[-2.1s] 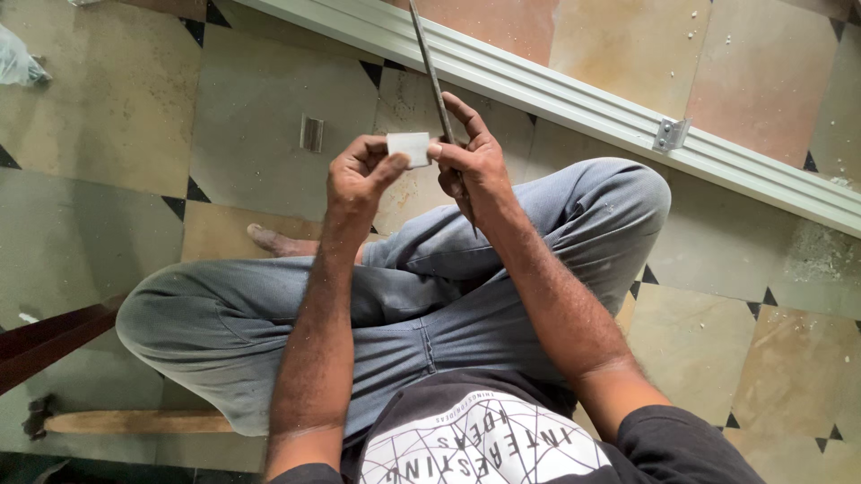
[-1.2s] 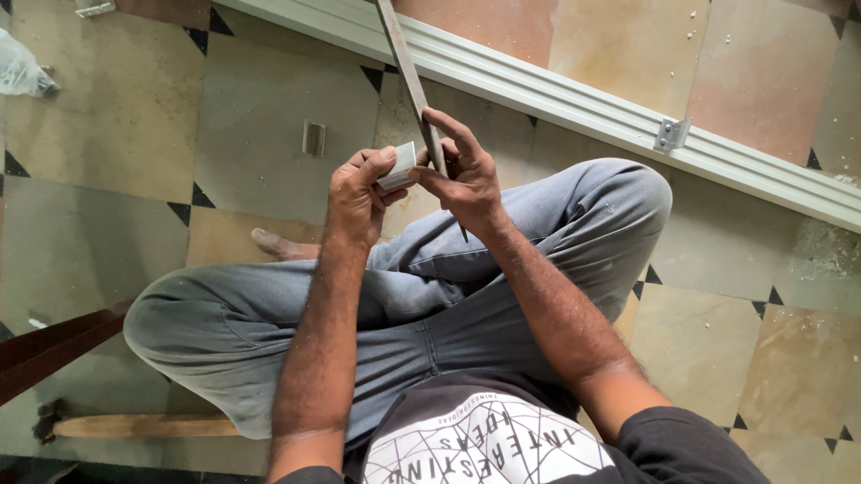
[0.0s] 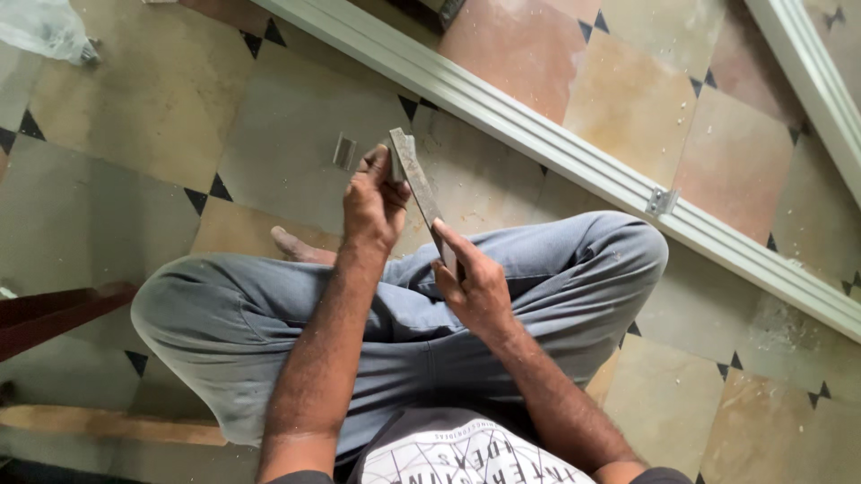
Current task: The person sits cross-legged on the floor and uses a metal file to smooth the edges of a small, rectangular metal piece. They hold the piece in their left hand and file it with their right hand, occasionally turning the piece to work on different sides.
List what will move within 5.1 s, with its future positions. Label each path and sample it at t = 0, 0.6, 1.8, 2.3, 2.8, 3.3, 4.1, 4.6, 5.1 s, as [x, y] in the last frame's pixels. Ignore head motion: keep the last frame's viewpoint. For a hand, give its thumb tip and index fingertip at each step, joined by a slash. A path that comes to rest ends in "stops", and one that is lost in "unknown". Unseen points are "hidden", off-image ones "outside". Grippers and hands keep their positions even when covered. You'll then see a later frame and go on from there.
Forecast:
long flat metal file: [428, 208] [430, 134] [411, 124] [485, 122] [475, 144] [477, 139] [432, 167] [424, 164] [425, 168]
small aluminium angle piece: [401, 159] [406, 158] [402, 152] [404, 139] [452, 157] [457, 169] [382, 155] [373, 129] [312, 127]
left hand: [374, 149]/[385, 151] [393, 147]/[393, 145] [395, 152]/[391, 143] [390, 153]/[389, 143] [445, 176]/[457, 164] [428, 161]/[438, 154] [370, 146]/[363, 152] [348, 139]/[353, 131] [294, 132]/[285, 140]
right hand: [434, 266]/[439, 218] [437, 205]/[441, 155] [427, 201]/[426, 148] [476, 175]/[496, 119] [471, 162]/[474, 130] [468, 183]/[480, 128] [431, 205]/[435, 158] [428, 206]/[431, 166] [429, 209]/[431, 170]

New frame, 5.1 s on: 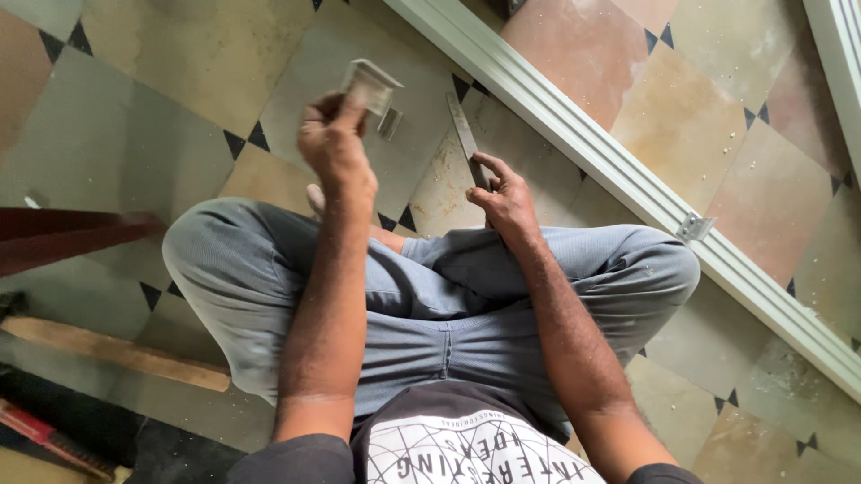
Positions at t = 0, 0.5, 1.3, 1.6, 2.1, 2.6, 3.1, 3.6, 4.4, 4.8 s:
long flat metal file: [471, 151] [462, 164] [475, 154] [477, 142] [446, 130] [443, 142] [447, 146] [462, 154] stops
small aluminium angle piece: [371, 87] [367, 107] [374, 105] [359, 44] [353, 103] [360, 101] [350, 96] stops
small aluminium angle piece: [390, 124] [390, 124] [390, 124] [390, 124] [390, 124] [390, 124] [389, 121] [461, 146] [459, 136] [465, 128]
left hand: [355, 89]/[343, 95] [334, 110]/[332, 112] [339, 109]/[329, 105] [322, 50]/[314, 40] [332, 90]/[332, 85] [347, 85]/[336, 88] [392, 123]/[376, 119] [453, 147]/[454, 138] [446, 131]/[441, 126] [446, 122]/[438, 121]
right hand: [468, 193]/[475, 154] [454, 197]/[464, 156] [470, 191]/[475, 152] [471, 169]/[471, 127] [460, 174]/[460, 129] [454, 178]/[453, 134] [457, 180]/[455, 138] [468, 152]/[459, 140] [474, 138]/[467, 139] [482, 132]/[476, 134]

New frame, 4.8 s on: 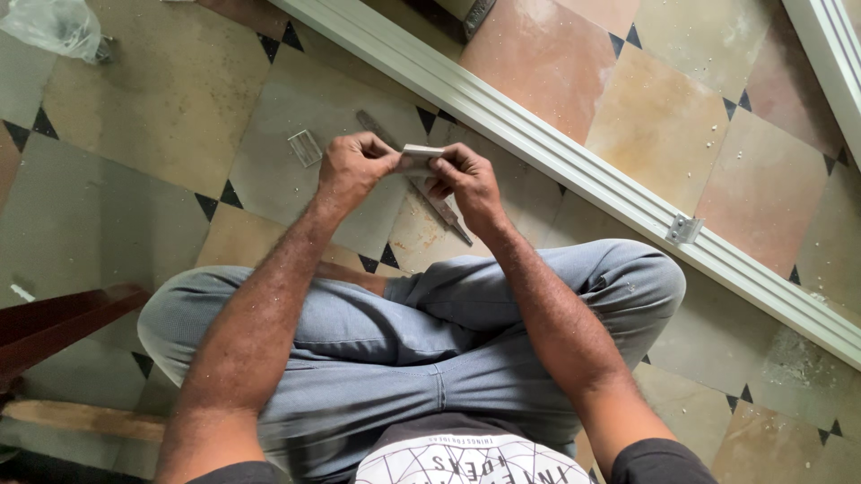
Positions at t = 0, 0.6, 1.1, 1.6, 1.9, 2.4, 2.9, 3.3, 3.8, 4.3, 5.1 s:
long flat metal file: [417, 183] [417, 183] [417, 176] [427, 162] [422, 141] [419, 142] [379, 190] [402, 101] [393, 76] [355, 143] [335, 118]
small aluminium angle piece: [420, 159] [431, 152] [402, 126] [365, 97] [339, 101] [327, 119] [306, 109] [382, 162] [374, 136] [328, 115] [327, 102]
left hand: [400, 156]/[394, 155] [424, 170]/[421, 141] [400, 140]/[383, 113] [374, 116]/[352, 103] [355, 102]/[331, 88] [289, 71]/[318, 102] [266, 67]/[297, 87] [369, 126]/[388, 134] [342, 94]/[363, 119] [300, 73]/[313, 97] [295, 61]/[313, 83]
right hand: [439, 160]/[434, 162] [441, 159]/[433, 160] [429, 214]/[435, 177] [441, 185]/[446, 176] [436, 171]/[442, 166] [417, 176]/[418, 167] [389, 249]/[406, 193] [387, 184]/[415, 114] [382, 169]/[425, 108] [397, 207]/[389, 170] [378, 185]/[370, 151]

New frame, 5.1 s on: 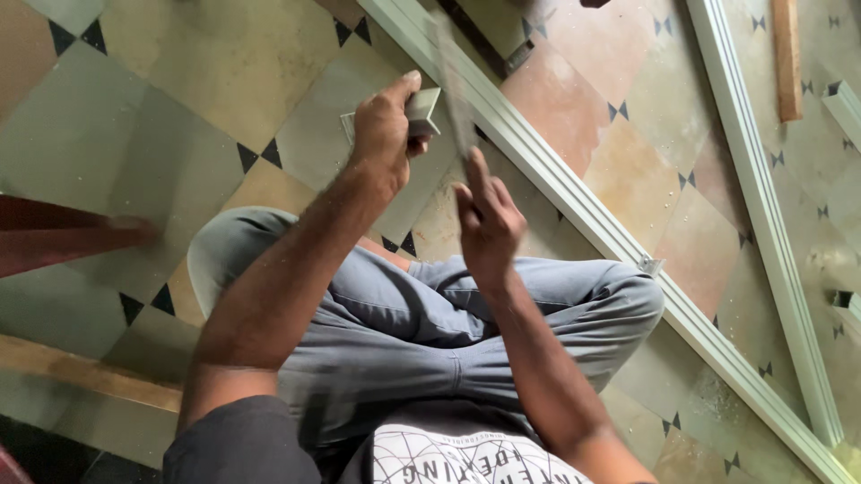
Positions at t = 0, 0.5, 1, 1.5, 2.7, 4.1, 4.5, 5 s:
long flat metal file: [461, 121] [480, 148] [498, 145] [481, 127] [429, 120] [614, 151] [555, 192] [534, 217]
small aluminium angle piece: [424, 113] [420, 114] [432, 114] [435, 123] [408, 101] [535, 152] [494, 111] [516, 119]
left hand: [415, 73]/[419, 94] [410, 78]/[417, 98] [422, 73]/[429, 94] [426, 78]/[431, 102] [388, 57]/[402, 79] [528, 177]/[533, 150] [480, 106]/[483, 99] [509, 140]/[519, 119]
right hand: [456, 189]/[470, 156] [478, 208]/[491, 177] [487, 207]/[505, 176] [472, 202]/[489, 170] [434, 199]/[449, 155] [559, 170]/[594, 141] [523, 247]/[558, 207] [507, 265]/[531, 230]

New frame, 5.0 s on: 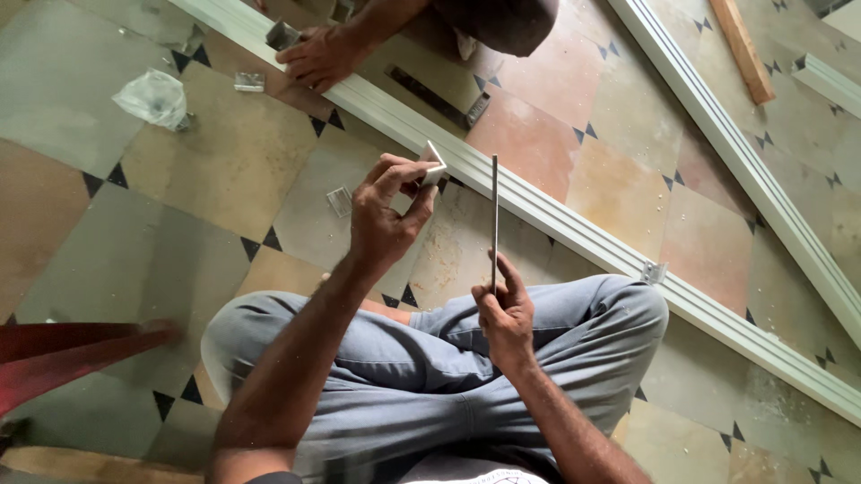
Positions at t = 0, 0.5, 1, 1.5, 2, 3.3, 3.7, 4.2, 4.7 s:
long flat metal file: [494, 242] [466, 278] [450, 269] [439, 263] [589, 232] [481, 232] stops
small aluminium angle piece: [432, 165] [408, 151] [408, 154] [413, 173] [417, 177] [450, 251] [452, 255] [445, 243] [420, 227]
left hand: [433, 183]/[433, 165] [407, 171]/[403, 161] [393, 174]/[398, 161] [390, 177]/[398, 177] [392, 175]/[402, 177] [437, 249]/[445, 250] [437, 229]/[437, 223] [444, 243]/[444, 244] [418, 226]/[415, 223]
right hand: [481, 292]/[495, 254] [453, 308]/[460, 274] [440, 314]/[448, 275] [437, 317]/[434, 285] [538, 244]/[550, 230] [470, 244]/[464, 231] [461, 256]/[468, 233] [460, 254]/[470, 229] [466, 251]/[469, 232]

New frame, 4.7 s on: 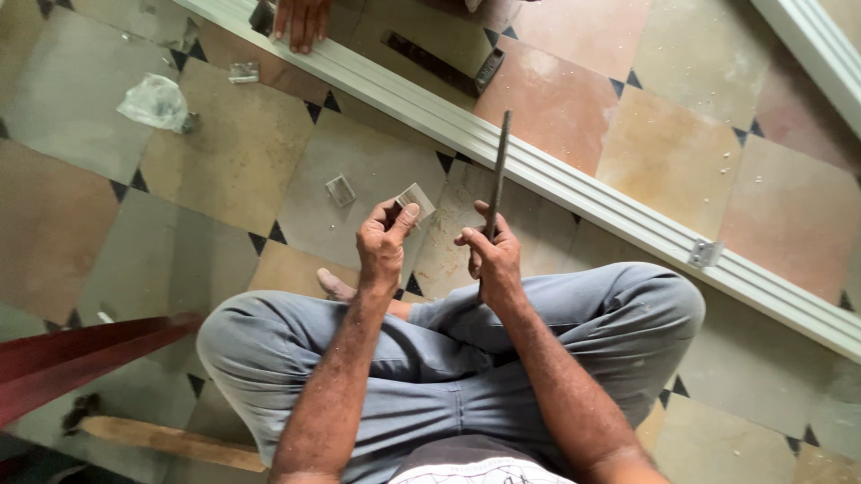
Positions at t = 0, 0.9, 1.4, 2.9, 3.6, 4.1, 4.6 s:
long flat metal file: [494, 204] [461, 209] [450, 213] [431, 212] stops
small aluminium angle piece: [414, 206] [402, 196] stops
right hand: [468, 230]/[477, 204] [447, 236]/[451, 216] [440, 239]/[443, 219] [429, 243]/[429, 225] stops

